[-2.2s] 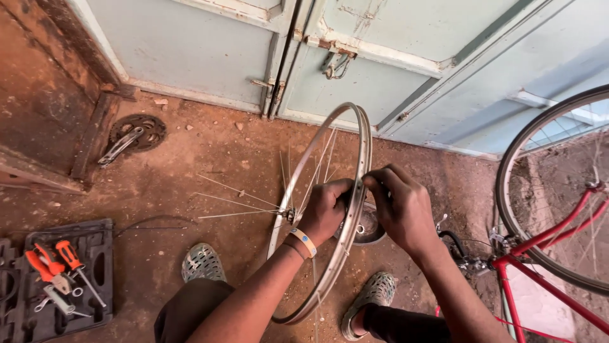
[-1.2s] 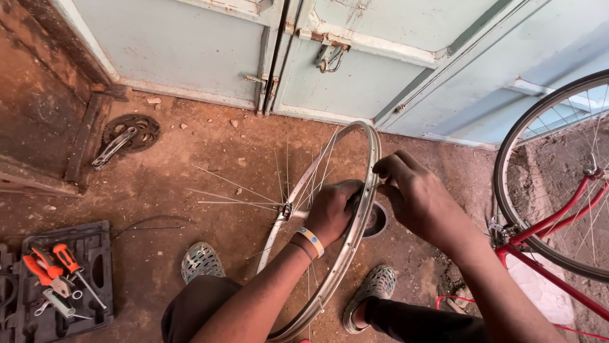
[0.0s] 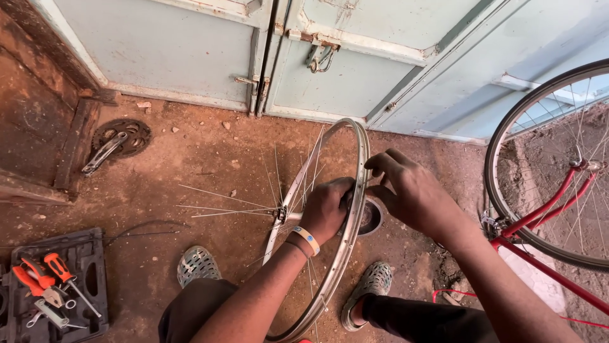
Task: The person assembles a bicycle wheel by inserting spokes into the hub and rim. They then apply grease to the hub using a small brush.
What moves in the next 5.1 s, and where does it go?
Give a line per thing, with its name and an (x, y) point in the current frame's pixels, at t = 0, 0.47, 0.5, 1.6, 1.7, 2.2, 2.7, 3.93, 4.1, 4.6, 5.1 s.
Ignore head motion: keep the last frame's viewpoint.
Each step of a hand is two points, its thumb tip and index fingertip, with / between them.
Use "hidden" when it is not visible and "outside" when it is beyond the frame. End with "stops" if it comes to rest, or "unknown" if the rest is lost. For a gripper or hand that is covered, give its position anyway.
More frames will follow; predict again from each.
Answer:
silver bicycle rim: (319, 229) (321, 228) (321, 228) (341, 209) (344, 207) (355, 191) (360, 186) (344, 190) (344, 191) (352, 189) (349, 184)
wheel hub with spokes: (284, 214) (287, 215) (287, 215) (301, 204) (305, 200) hidden hidden (313, 201) (313, 205) (311, 221) (310, 210)
left hand: (354, 194)/(359, 192) (354, 193)/(359, 193) (355, 193)/(359, 193) (340, 189)/(355, 180) (342, 187)/(360, 180) (351, 174)/(364, 175) (361, 167)/(367, 172) (346, 204)/(352, 208) (345, 201)/(361, 205) (348, 195)/(363, 193) (358, 190)/(365, 187)
right hand: (370, 189)/(368, 175) (365, 185)/(366, 179) (363, 187)/(364, 178) (371, 170)/(366, 169) (373, 165)/(369, 164) (352, 201)/(352, 201) (340, 210)/(344, 211) (366, 196)/(361, 196) (365, 192)/(366, 192) (378, 184)/(385, 185) (380, 181)/(375, 167)

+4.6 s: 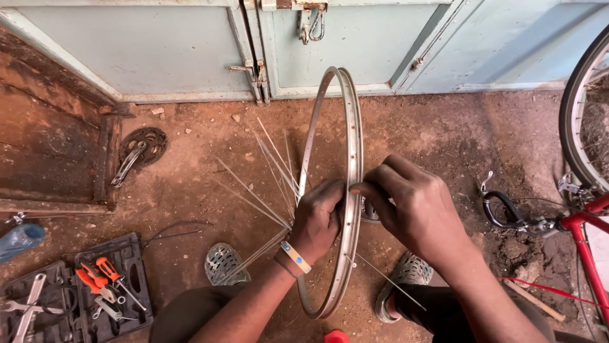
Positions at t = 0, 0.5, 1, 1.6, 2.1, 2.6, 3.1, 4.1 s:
silver bicycle rim: (333, 192) (326, 188) (326, 188) (323, 187) (323, 187) (323, 187) (322, 188) (332, 180)
wheel hub with spokes: (292, 232) (289, 220) (289, 224) (287, 220) (287, 222) (287, 219) (285, 220) hidden
left hand: (337, 196)/(354, 193) (347, 189)/(355, 185) (339, 193)/(352, 192) (332, 191)/(348, 186) (334, 190)/(350, 185) (330, 192)/(347, 186) (337, 190)/(352, 182) (324, 189)/(337, 200)
right hand: (355, 189)/(367, 187) (356, 186)/(348, 168) (353, 181)/(354, 177) (346, 178)/(364, 179) (354, 178)/(350, 172) (350, 177)/(360, 178) (355, 175)/(351, 170) (375, 207)/(378, 201)

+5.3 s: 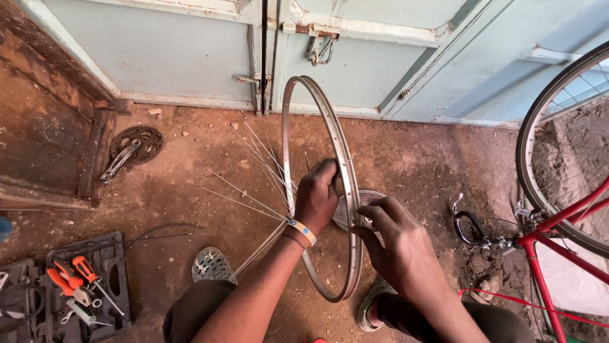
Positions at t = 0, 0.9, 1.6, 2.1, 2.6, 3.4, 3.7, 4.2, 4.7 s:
wheel hub with spokes: (290, 220) (290, 220) (336, 235) (295, 228) (292, 227) (296, 223) stops
left hand: (334, 175)/(342, 175) (337, 175)/(344, 177) (345, 213)/(359, 210) (341, 210)/(363, 195) stops
right hand: (354, 230)/(356, 209) (356, 222)/(358, 217) (350, 191)/(354, 194) (359, 197)/(359, 188) (361, 194)/(356, 189) (359, 185)/(369, 190) (364, 189)/(364, 192) (369, 182)/(379, 193) (387, 171)/(382, 167)

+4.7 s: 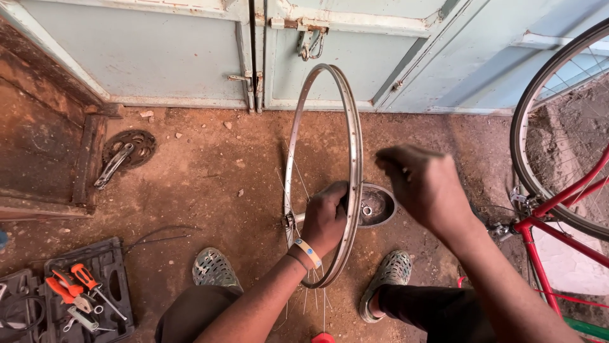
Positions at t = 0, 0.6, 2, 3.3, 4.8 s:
silver bicycle rim: (325, 175) (332, 170) (310, 152) (315, 167) (315, 180)
wheel hub with spokes: (294, 219) (299, 211) (314, 204) (310, 216) (225, 196)
left hand: (341, 205)/(356, 191) (327, 211)/(349, 203) (306, 169)/(317, 166) (303, 231)/(301, 206) (226, 209)/(199, 183)
right hand: (382, 164)/(376, 161) (357, 233)/(352, 236) (324, 197)/(316, 163) (351, 197)/(341, 179) (343, 159)/(343, 146)

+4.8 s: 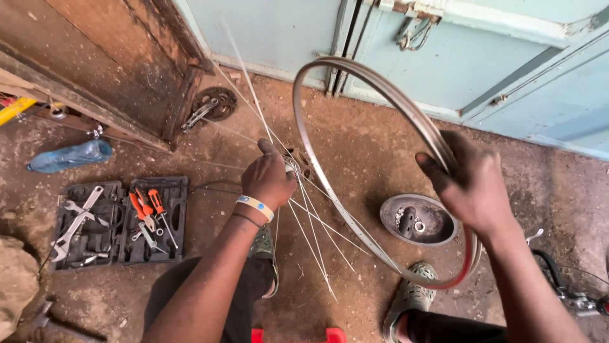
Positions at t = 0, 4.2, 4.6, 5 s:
silver bicycle rim: (385, 173) (371, 55) stops
wheel hub with spokes: (289, 166) (370, 148) (385, 143) (406, 164)
left hand: (287, 178)/(269, 147) (379, 151)/(362, 141) (400, 155)/(383, 143) (408, 176)/(396, 165)
right hand: (424, 159)/(427, 145) (399, 82)/(416, 66) (408, 172)/(415, 163) (439, 159)/(443, 154)

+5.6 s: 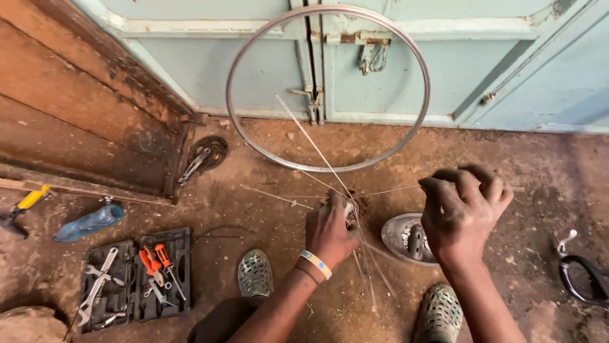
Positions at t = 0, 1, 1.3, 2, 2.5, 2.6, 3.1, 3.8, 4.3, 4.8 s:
wheel hub with spokes: (350, 210) (386, 239) (341, 204) (332, 188) (319, 182) (322, 184) (328, 186) (314, 177) (322, 180) (335, 189)
left hand: (354, 232)/(340, 199) (374, 261)/(374, 233) (354, 218)/(340, 210) (338, 202)/(328, 195) (327, 194)/(317, 189) (332, 197)/(323, 192) (335, 201)/(327, 193) (319, 187)/(310, 182) (328, 190)/(321, 188) (341, 205)/(334, 198)
right hand: (429, 176)/(426, 182) (390, 199)/(386, 199) (438, 181)/(435, 187) (368, 221)/(365, 211) (368, 221)/(349, 210) (372, 227)/(346, 205) (368, 238)/(376, 235) (408, 249)/(402, 235) (422, 225)/(390, 222) (376, 213)/(385, 200)

